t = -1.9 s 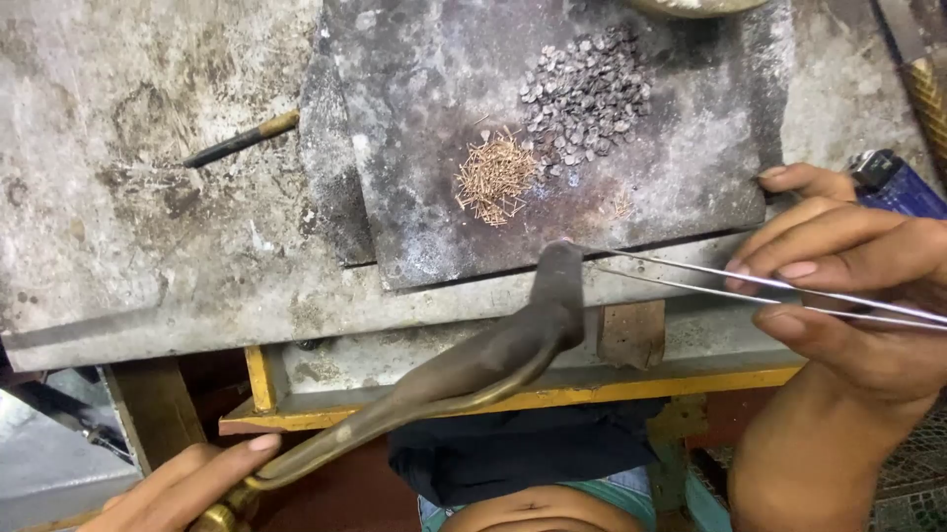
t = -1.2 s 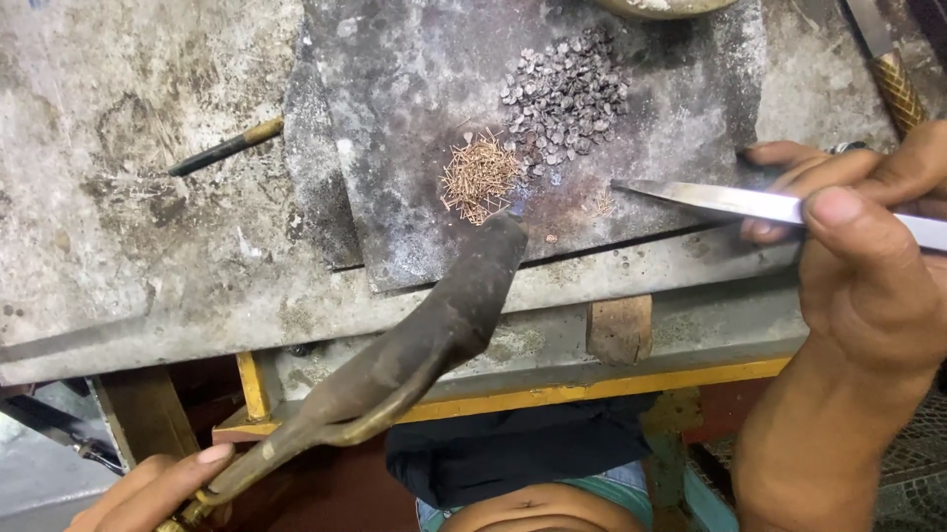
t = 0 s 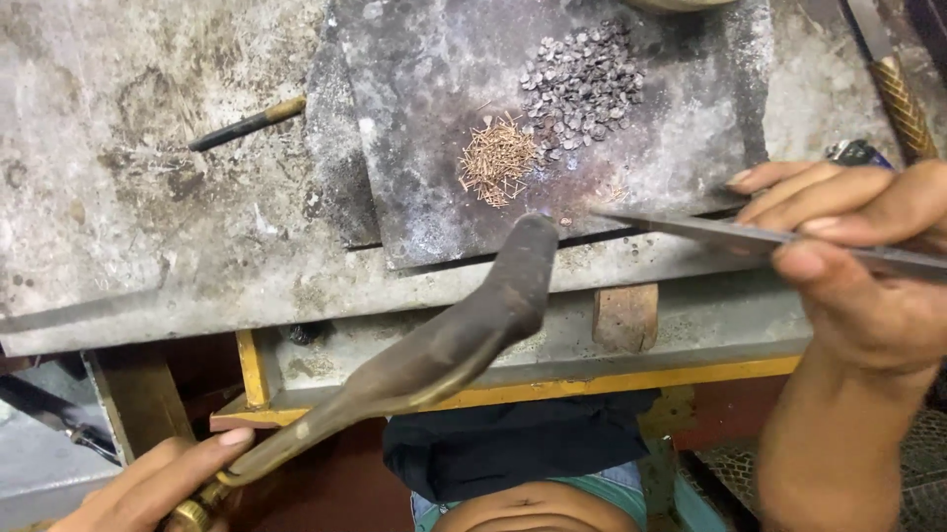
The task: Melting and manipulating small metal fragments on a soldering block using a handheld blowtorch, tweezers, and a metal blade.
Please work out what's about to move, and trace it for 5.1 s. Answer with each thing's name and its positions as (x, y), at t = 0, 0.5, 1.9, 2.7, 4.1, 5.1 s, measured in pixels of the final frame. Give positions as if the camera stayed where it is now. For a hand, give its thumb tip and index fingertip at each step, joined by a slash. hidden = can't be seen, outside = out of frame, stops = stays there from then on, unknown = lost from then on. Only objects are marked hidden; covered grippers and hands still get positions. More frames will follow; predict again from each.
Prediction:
brass handheld blowtorch: (414, 369) (440, 365) (447, 363) (451, 361) (452, 359) (384, 381)
long steel tweezers: (777, 242) (752, 248) (742, 248) (739, 248) stops
left hand: (218, 528)/(248, 423) (227, 490)/(283, 417) (231, 474)/(289, 411) (243, 459)/(291, 409) (239, 454)/(297, 406) outside/(220, 429)
right hand: (783, 252)/(826, 231) (760, 260)/(798, 245) (773, 262)/(777, 250) (780, 260)/(772, 253) (785, 260)/(769, 248) (770, 260)/(774, 250)

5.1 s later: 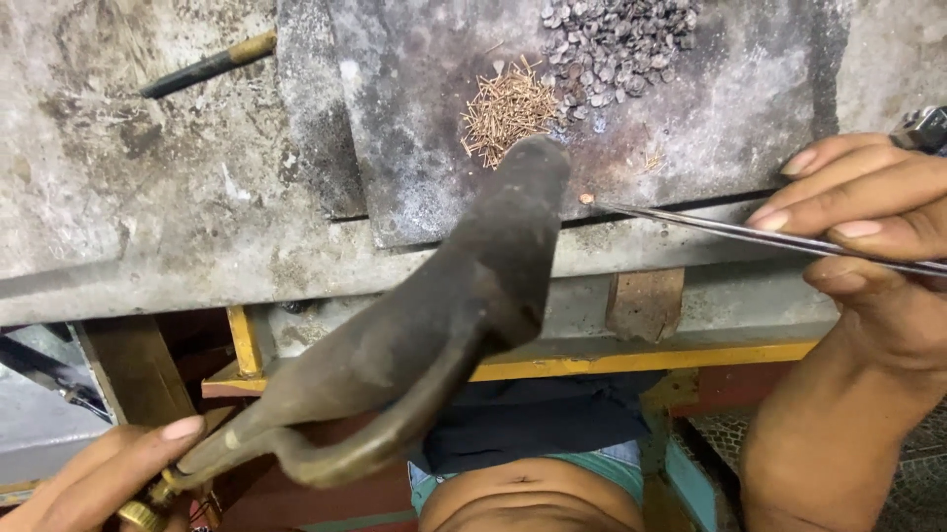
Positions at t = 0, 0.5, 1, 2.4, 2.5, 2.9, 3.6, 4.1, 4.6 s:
brass handheld blowtorch: (377, 362) (354, 343) (291, 272) (346, 295) (378, 328) (427, 339) (439, 339) (413, 326) (380, 307)
long steel tweezers: (784, 241) (796, 244) outside (835, 247) (817, 258) (805, 256) (801, 259) (847, 172) (831, 172)
small metal disc: hidden hidden hidden (586, 160) (589, 184) (581, 184) stops
left hand: (184, 520)/(198, 413) (179, 531)/(187, 417) (180, 496)/(181, 381) (182, 480)/(196, 386) (192, 484)/(217, 387) (201, 468)/(258, 396) (213, 468)/(263, 398) (197, 464)/(242, 388) (168, 466)/(215, 380)
right hand: (829, 254)/(835, 243) (815, 266)/(843, 232) outside (786, 242)/(849, 239) (786, 258)/(848, 252) (783, 274)/(825, 246) (785, 275)/(824, 249) (916, 203)/(888, 193) (884, 191)/(901, 167)

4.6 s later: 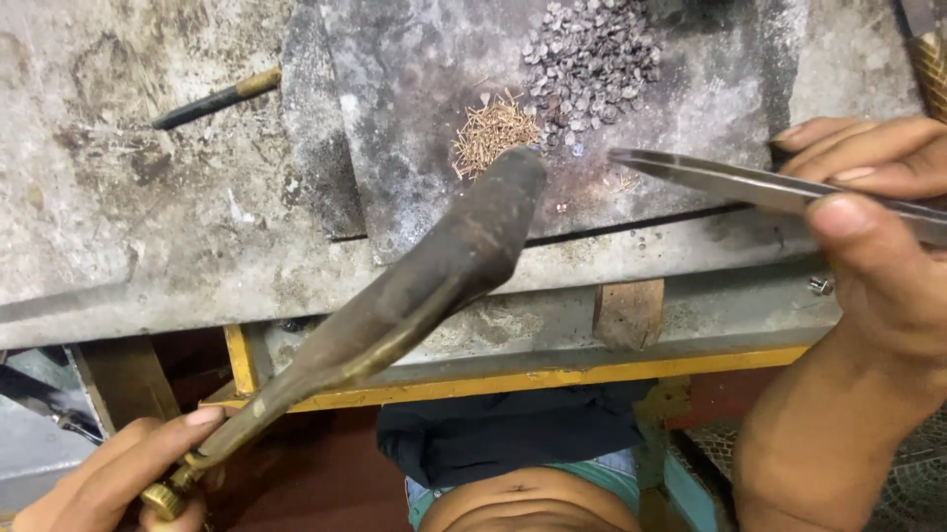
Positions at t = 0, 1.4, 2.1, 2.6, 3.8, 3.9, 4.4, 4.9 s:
brass handheld blowtorch: (377, 325) (375, 327) (360, 327) (415, 364) (438, 350) stops
long steel tweezers: (784, 192) (792, 176) (762, 81) (758, 242) (745, 238) stops
left hand: (171, 485)/(218, 398) (186, 490)/(223, 406) (180, 485)/(214, 416) (204, 473)/(248, 423) (227, 450)/(271, 410) stops
right hand: (830, 208)/(844, 187) (853, 164)/(872, 186) (827, 49)/(808, 97) (776, 256)/(806, 242) (790, 252)/(792, 235) (792, 254)/(791, 237) (790, 247)/(791, 237) (790, 251)/(784, 244)

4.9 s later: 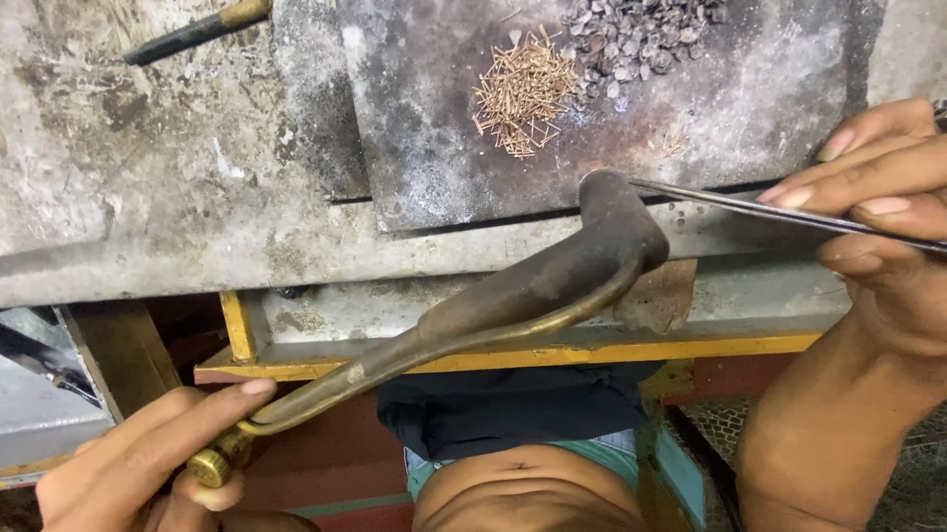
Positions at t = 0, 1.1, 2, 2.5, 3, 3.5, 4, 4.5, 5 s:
brass handheld blowtorch: (448, 327) (450, 323) (406, 333) (385, 320) (319, 279) (291, 264) (308, 263) (384, 329) (432, 321)
long steel tweezers: (799, 217) (807, 217) (796, 221) (826, 225) outside outside (863, 205) (840, 242) (844, 233)
small metal disc: hidden hidden hidden hidden hidden hidden (621, 89) (594, 182) (597, 165)
left hand: (216, 429)/(270, 385) (229, 430)/(267, 380) (160, 482)/(219, 389) (166, 479)/(203, 398) (167, 474)/(176, 388) (165, 463)/(164, 383) (161, 461)/(172, 379) (183, 471)/(219, 395) (201, 439)/(256, 387)
right hand: (856, 232)/(848, 223) (852, 230)/(855, 223) (842, 236)/(864, 220) (864, 252)/(892, 223) outside outside (787, 190)/(865, 185) (782, 251)/(858, 235) (793, 240)/(861, 222)

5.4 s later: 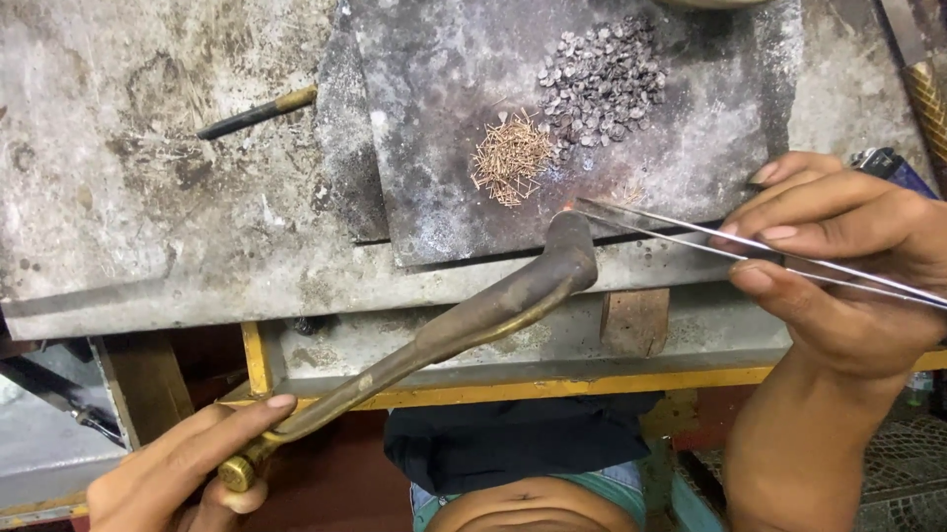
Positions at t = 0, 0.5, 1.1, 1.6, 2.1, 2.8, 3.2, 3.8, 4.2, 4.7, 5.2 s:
brass handheld blowtorch: (438, 341) (423, 333) (386, 336) (378, 334) (415, 357) (438, 342) stops
long steel tweezers: (769, 256) (809, 215) (794, 185) (759, 121) (765, 250) (749, 256) (744, 251) stops
left hand: (239, 445)/(284, 401) (223, 449)/(278, 400) (200, 476)/(250, 400) (199, 478)/(242, 406) (212, 464)/(261, 410) (239, 444)/(279, 406) (242, 436)/(282, 403) (242, 452)/(279, 404) stops
right hand: (733, 262)/(777, 248) (849, 214)/(841, 239) (838, 156)/(837, 190) (761, 100)/(782, 137) (770, 257)/(802, 251) (755, 269)/(789, 255) (759, 267)/(787, 255) stops

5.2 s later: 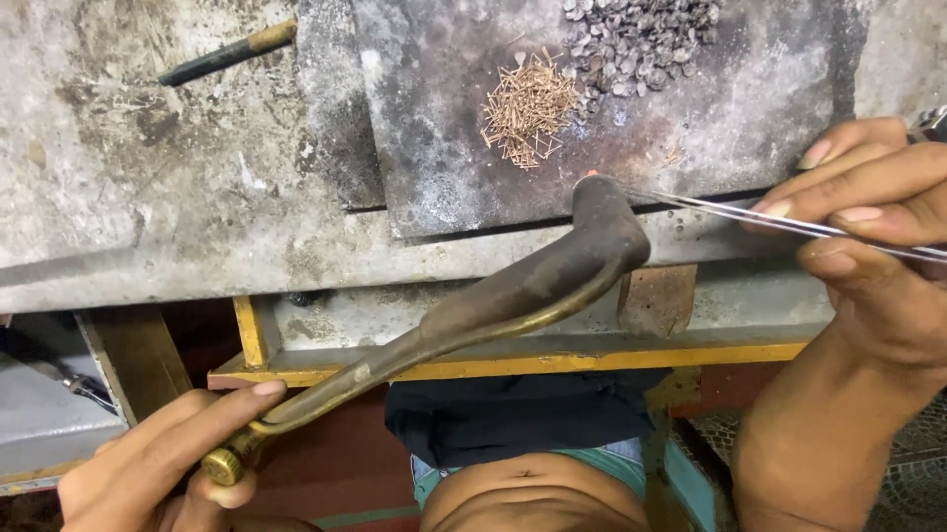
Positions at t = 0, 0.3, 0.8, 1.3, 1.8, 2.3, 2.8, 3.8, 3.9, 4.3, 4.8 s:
brass handheld blowtorch: (447, 322) (438, 325) (402, 320) (347, 284) (337, 288) (356, 286) (394, 322) (459, 314) (461, 315) (451, 325) (404, 313)
long steel tweezers: (792, 226) (793, 226) (788, 226) outside (933, 154) (863, 194) (840, 235) (832, 244) (835, 241) (833, 205) (855, 173)
small metal disc: hidden hidden hidden hidden hidden (642, 93) (611, 173) (602, 175) stops
left hand: (233, 437)/(272, 383) (225, 446)/(263, 388) (200, 452)/(240, 385) (174, 455)/(204, 388) (171, 465)/(202, 388) (183, 455)/(218, 388) (200, 446)/(240, 392) (254, 431)/(285, 377) (251, 425)/(285, 379) (228, 440)/(278, 384) (202, 459)/(248, 386)
right hand: (820, 240)/(848, 226) (822, 243)/(846, 229) (814, 244)/(850, 232) outside outside (816, 188)/(902, 168) (805, 239)/(880, 231) (814, 255)/(878, 233) (822, 254)/(874, 228) (865, 229)/(891, 212) (925, 174)/(878, 196)

